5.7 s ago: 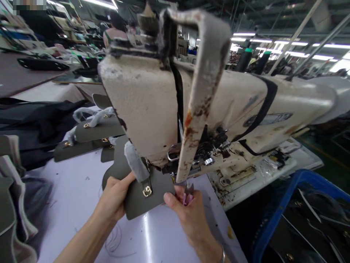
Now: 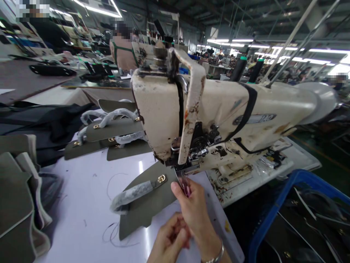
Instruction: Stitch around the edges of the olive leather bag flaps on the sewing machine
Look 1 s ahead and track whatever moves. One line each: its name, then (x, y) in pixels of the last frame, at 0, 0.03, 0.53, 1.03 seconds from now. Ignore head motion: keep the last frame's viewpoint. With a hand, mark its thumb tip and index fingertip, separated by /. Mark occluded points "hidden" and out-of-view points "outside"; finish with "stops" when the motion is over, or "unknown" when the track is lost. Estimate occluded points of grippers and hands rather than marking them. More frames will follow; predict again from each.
pink thread snips: (184, 186) (186, 186) (193, 182) (198, 182)
left hand: (183, 228)/(190, 227) (179, 222)/(189, 219) (167, 201)/(175, 213) (169, 198)/(174, 207)
right hand: (174, 182)/(173, 190) (173, 182)/(173, 191) (183, 183)/(188, 194) (179, 189)/(179, 184)

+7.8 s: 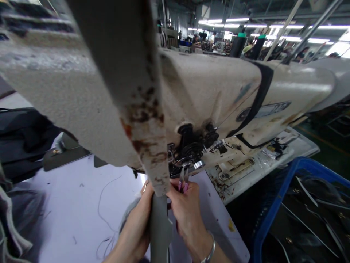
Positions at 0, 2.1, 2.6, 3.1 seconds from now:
olive leather bag flap with wrapped handle: (159, 226) (166, 232) (164, 221) (162, 215)
pink thread snips: (183, 183) (196, 196) (198, 195) (192, 184)
left hand: (161, 180)/(166, 185) (172, 217)/(162, 205) (165, 198)/(167, 197) (161, 188)/(164, 188)
right hand: (163, 184)/(161, 196) (176, 201)/(175, 205) (175, 200)/(178, 208) (173, 185)/(176, 190)

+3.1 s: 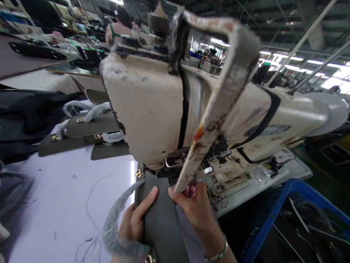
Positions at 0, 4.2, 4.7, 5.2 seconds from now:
olive leather bag flap with wrapped handle: (156, 219) (150, 198) stops
pink thread snips: (190, 190) (181, 187) (181, 186) (185, 190)
right hand: (171, 189)/(173, 195) (162, 182)/(162, 190) (163, 182)/(168, 193) (170, 191)/(171, 201)

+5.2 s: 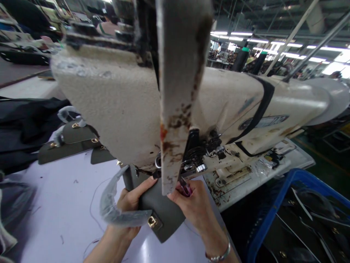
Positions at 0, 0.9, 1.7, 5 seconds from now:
olive leather bag flap with wrapped handle: (150, 196) (145, 187) (152, 188) (118, 216)
pink thread snips: (185, 188) (191, 178) (187, 189) (181, 198)
left hand: (159, 178)/(155, 175) (161, 177)/(156, 172) (156, 171)/(152, 167) (136, 231)/(128, 198)
right hand: (169, 189)/(172, 199) (176, 180)/(183, 189) (169, 183)/(172, 195) (167, 192)/(171, 211)

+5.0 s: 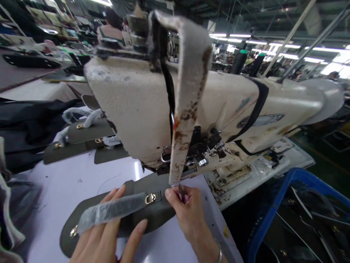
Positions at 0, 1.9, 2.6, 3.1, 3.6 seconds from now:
olive leather bag flap with wrapped handle: (123, 212) (110, 210) (106, 204) (103, 199) (134, 225)
pink thread snips: (183, 195) (185, 192) (178, 188) (171, 186) (174, 189)
right hand: (169, 190)/(173, 208) (169, 186)/(164, 201) (168, 176)/(155, 194) (163, 173)/(151, 192) (165, 177)/(161, 195)

